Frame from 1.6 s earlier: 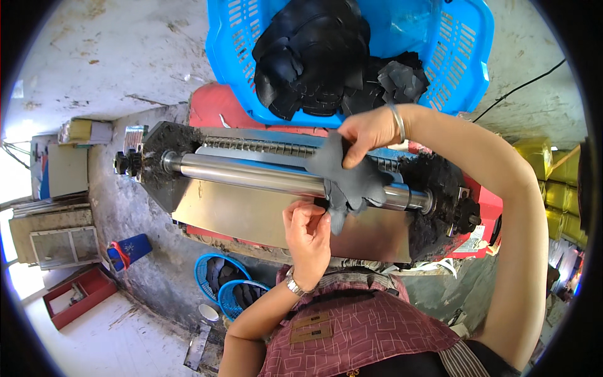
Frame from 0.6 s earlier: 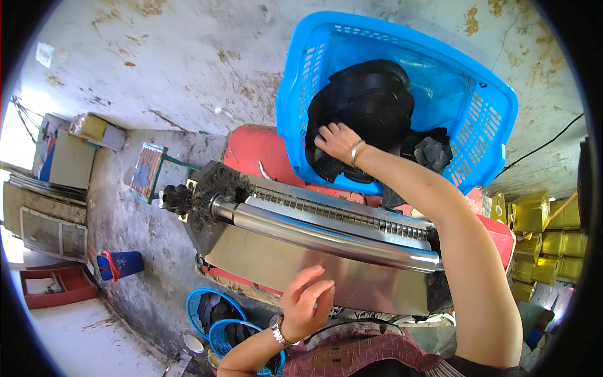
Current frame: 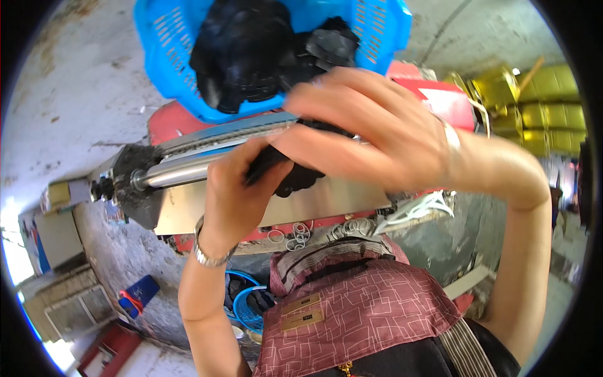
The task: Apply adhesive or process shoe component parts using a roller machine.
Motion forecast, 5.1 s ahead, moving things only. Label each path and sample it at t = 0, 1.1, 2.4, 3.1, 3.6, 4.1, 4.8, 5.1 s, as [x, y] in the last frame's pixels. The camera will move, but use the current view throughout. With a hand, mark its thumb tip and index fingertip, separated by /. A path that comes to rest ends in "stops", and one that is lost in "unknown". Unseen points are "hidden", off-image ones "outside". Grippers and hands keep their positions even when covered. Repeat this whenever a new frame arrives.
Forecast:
bundle of large black leather pieces: [287, 165] [357, 270] hidden hidden hidden hidden hidden hidden
clear plastic bag: hidden hidden [402, 214] [347, 231] [331, 230] [335, 228] [310, 230] [311, 231]
stack of small black patches: hidden hidden hidden hidden [335, 226] [334, 227] [313, 227] [316, 228]
left hand: [283, 171]/[276, 147] [345, 270]/[350, 243] [388, 228]/[389, 217] [330, 236]/[328, 227] [325, 244]/[326, 239] [327, 242]/[323, 240] [317, 243]/[311, 241] [313, 247]/[308, 247]
right hand: [332, 165]/[302, 154] [358, 245]/[359, 241] [406, 227]/[403, 217] [368, 236]/[364, 228] [348, 236]/[346, 232] [353, 236]/[349, 231] [327, 246]/[329, 243] [330, 241]/[330, 233]

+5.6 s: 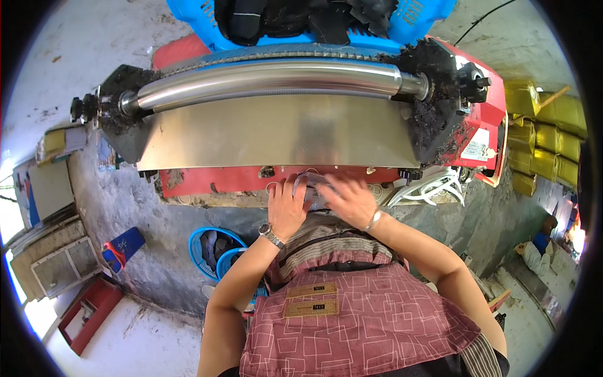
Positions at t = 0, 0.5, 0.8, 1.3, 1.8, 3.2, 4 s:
clear plastic bag: [313, 187] [317, 184] [319, 194] [319, 195] [327, 203] [337, 205] [330, 191]
stack of small black patches: [314, 182] [317, 179] [315, 180] [315, 180] [315, 180] [314, 189] [287, 202]
left hand: [305, 199]/[302, 178] [292, 190]/[292, 192] [293, 202]/[294, 203] [275, 204]/[276, 198] [320, 217]/[321, 210] [322, 194]/[323, 183] [286, 190]/[283, 184]
right hand: [336, 196]/[330, 182] [323, 207]/[314, 198] [332, 208]/[335, 195] [371, 194]/[374, 192] [351, 241]/[357, 234] [367, 189]/[363, 179] [374, 180]/[373, 172]

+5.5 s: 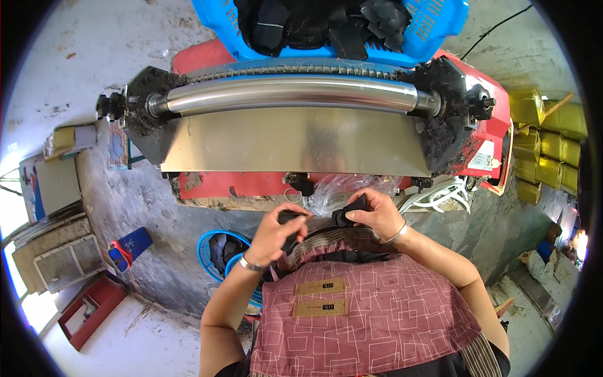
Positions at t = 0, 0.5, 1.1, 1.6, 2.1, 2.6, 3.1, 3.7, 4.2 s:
stack of small black patches: [289, 224] [332, 177] [323, 168] [326, 175] [321, 175] [317, 170] [318, 165] [317, 161] [309, 154]
small black patch: hidden [361, 180] [368, 120] hidden hidden hidden hidden hidden hidden
small black patch: hidden hidden [341, 144] [352, 138] [352, 141] hidden hidden hidden hidden
small black patch: hidden hidden hidden hidden hidden hidden hidden [357, 124] [364, 65]
left hand: [304, 216]/[303, 211] [347, 175]/[338, 170] [330, 166]/[321, 161] [331, 174]/[322, 171] [325, 175]/[317, 171] [321, 169]/[310, 164] [326, 163]/[314, 159] [328, 161]/[318, 155] [327, 154]/[323, 152]
right hand: [347, 214]/[348, 205] [368, 175]/[370, 162] [366, 157]/[363, 140] [363, 160]/[362, 144] [361, 160]/[363, 152] [381, 127]/[373, 128] [377, 150]/[376, 135] [369, 142]/[366, 149] [355, 157]/[353, 162]

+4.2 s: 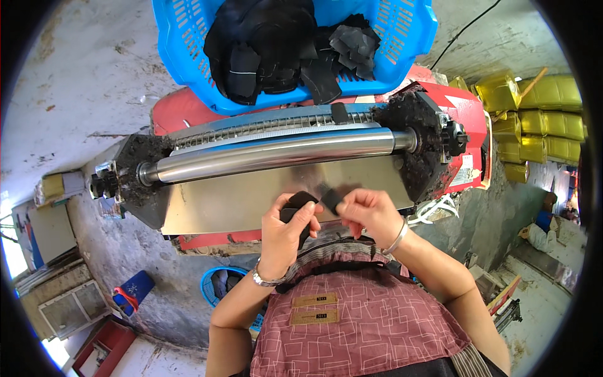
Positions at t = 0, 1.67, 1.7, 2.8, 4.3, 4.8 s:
stack of small black patches: [299, 209] [314, 212] [313, 211] [318, 213] [320, 212] [310, 208]
left hand: [315, 207]/[311, 204] [325, 206]/[322, 206] [323, 204]/[322, 205] [324, 198]/[329, 199] [320, 204]/[328, 211] [313, 205]/[312, 199]
right hand: [341, 203]/[339, 207] [344, 197]/[341, 196] [346, 201]/[344, 198] [363, 160]/[359, 161] [341, 214]/[343, 214] [365, 172]/[357, 176]

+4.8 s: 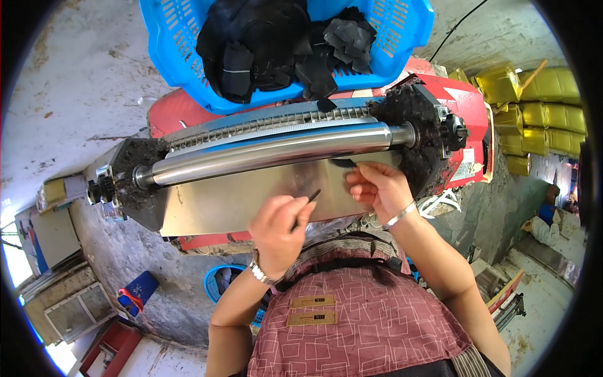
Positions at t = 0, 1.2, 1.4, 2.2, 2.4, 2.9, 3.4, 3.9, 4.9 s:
stack of small black patches: [305, 207] [314, 211] [308, 219] [300, 220] [318, 230] [311, 223] [333, 197] hidden hidden
small black patch: hidden [336, 204] [342, 171] hidden hidden hidden hidden hidden hidden
small black patch: hidden hidden hidden [340, 199] [344, 193] [352, 172] [311, 108] hidden hidden
left hand: [309, 204]/[307, 197] [325, 202]/[330, 198] [302, 191]/[321, 189] [318, 207]/[322, 200] [327, 208]/[326, 206] [321, 197]/[323, 201] [327, 176]/[331, 178] [290, 242]/[284, 233] [292, 223]/[288, 215]
right hand: [362, 169]/[354, 173] [343, 200]/[342, 203] [353, 178]/[348, 175] [355, 191]/[351, 191] [358, 191]/[361, 184] [368, 185]/[366, 175] [342, 203]/[346, 203] [367, 194]/[367, 184] [369, 204]/[367, 197]

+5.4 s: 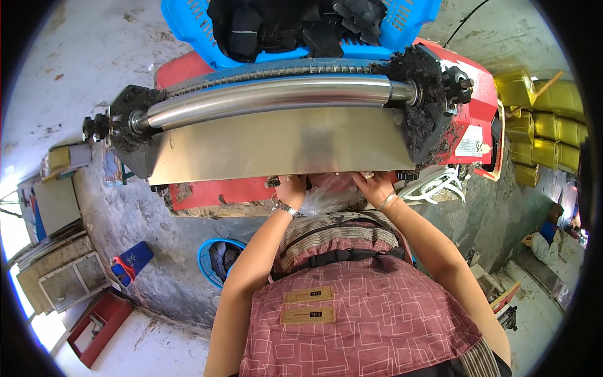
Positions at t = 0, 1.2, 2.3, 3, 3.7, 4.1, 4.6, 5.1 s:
second stack of small black patches: [301, 182] [301, 184] [320, 161] [308, 163] [299, 164] [319, 168] [291, 140] hidden
small black patch: hidden hidden hidden hidden [336, 151] [351, 140] hidden hidden
left hand: [304, 171]/[294, 164] [306, 179]/[299, 156] [324, 151]/[321, 140] [311, 141]/[307, 134] [310, 143]/[311, 127] [327, 143]/[327, 126] [290, 130]/[297, 123] [306, 162]/[306, 152]
right hand: [360, 181]/[356, 173] [355, 136]/[352, 129] [350, 140]/[346, 144] [330, 160]/[330, 162] [345, 154]/[346, 167] [362, 143]/[355, 156] [351, 145]/[342, 152] [353, 148]/[348, 159]

